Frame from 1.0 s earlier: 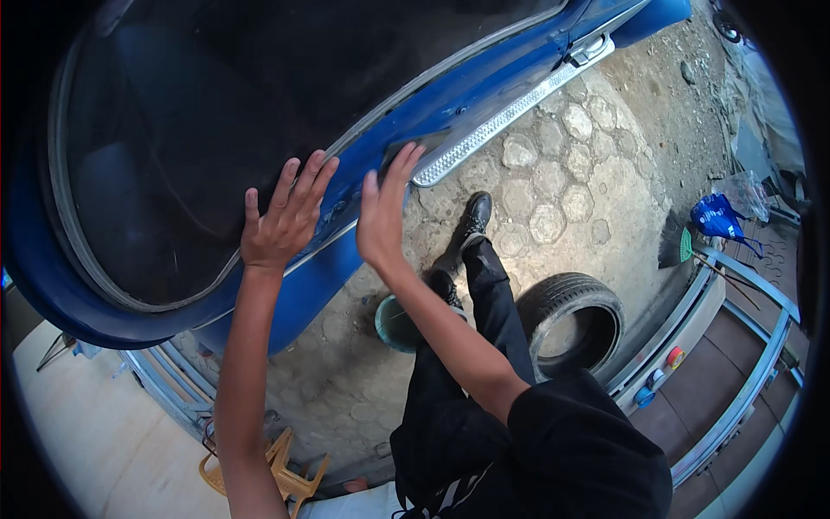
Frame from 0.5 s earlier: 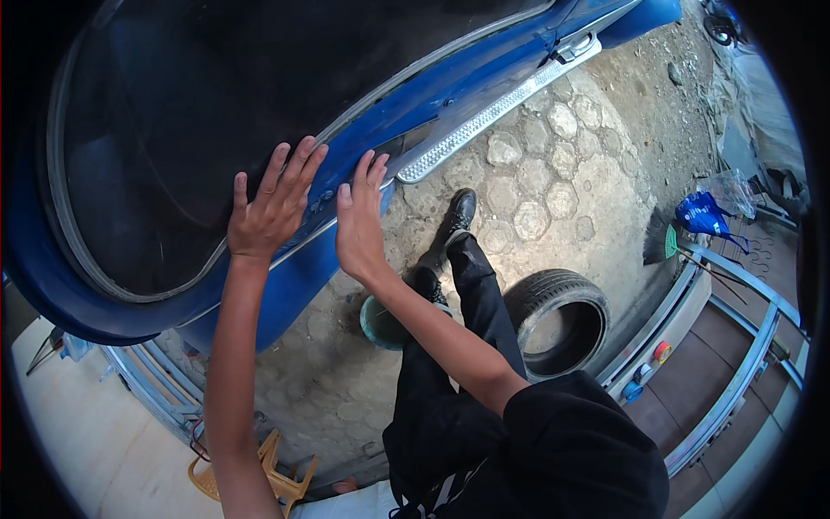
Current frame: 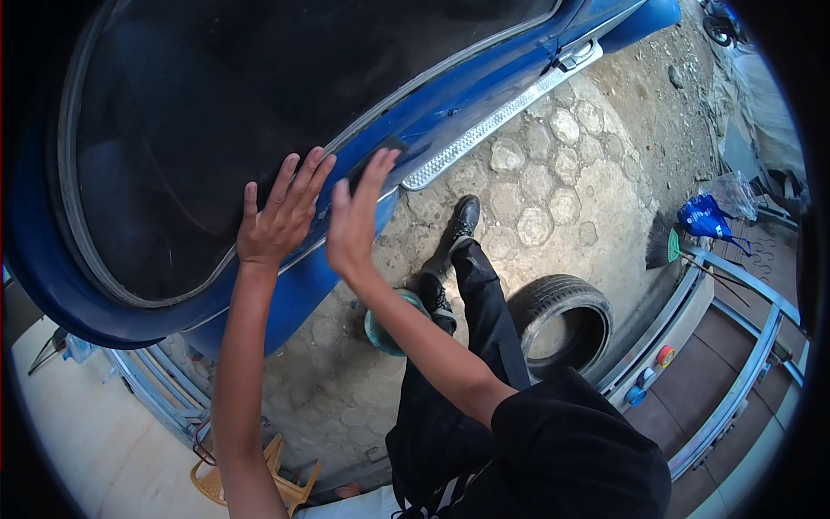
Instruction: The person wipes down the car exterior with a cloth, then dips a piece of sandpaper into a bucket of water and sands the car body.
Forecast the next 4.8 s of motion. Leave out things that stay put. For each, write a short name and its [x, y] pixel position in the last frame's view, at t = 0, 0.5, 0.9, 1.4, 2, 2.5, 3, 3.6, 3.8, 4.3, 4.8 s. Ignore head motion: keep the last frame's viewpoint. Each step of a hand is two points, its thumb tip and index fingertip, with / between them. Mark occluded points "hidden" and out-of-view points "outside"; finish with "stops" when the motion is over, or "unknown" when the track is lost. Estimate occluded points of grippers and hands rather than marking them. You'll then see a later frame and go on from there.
small dark gray sandpaper piece: [377, 156] [405, 140] [423, 121] [388, 154] [395, 140] [376, 159] [431, 125] [434, 129] [373, 181] [354, 191] [338, 199]
right hand: [348, 173]/[396, 147] [353, 172]/[401, 140] [354, 162]/[407, 134] [349, 184]/[393, 153] [353, 169]/[405, 136] [343, 186]/[393, 148] [354, 167]/[408, 138] [377, 156]/[428, 133] [349, 201]/[390, 165] [376, 179]/[390, 173] [382, 163]/[341, 182]

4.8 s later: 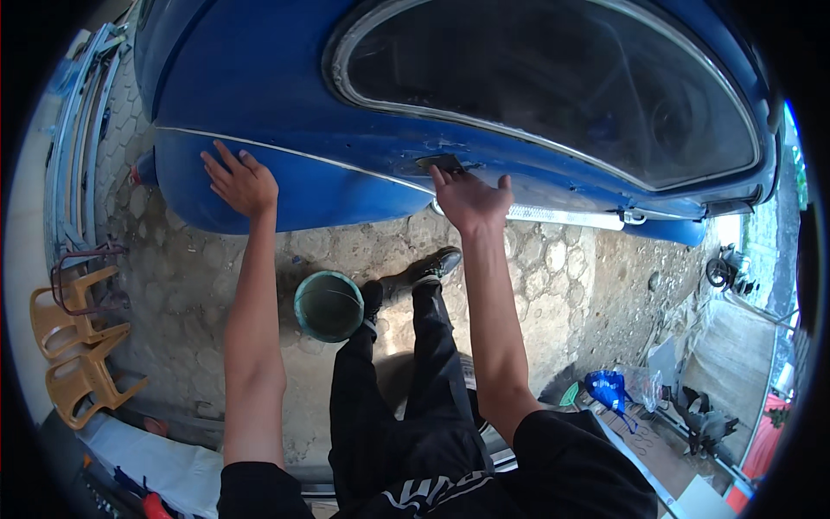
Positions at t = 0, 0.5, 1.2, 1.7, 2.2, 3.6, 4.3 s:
small dark gray sandpaper piece: [438, 163] [465, 163] [444, 170] [485, 159] [408, 155] [433, 236] [433, 236]
left hand: [243, 152]/[217, 142] [257, 152]/[234, 139] [256, 150]/[231, 137] unknown
right hand: [508, 174]/[456, 156] [527, 166]/[462, 148] [407, 163]/[453, 162] [406, 182]/[449, 155] [384, 186]/[409, 156] [415, 253]/[413, 246] [449, 339]/[445, 335]

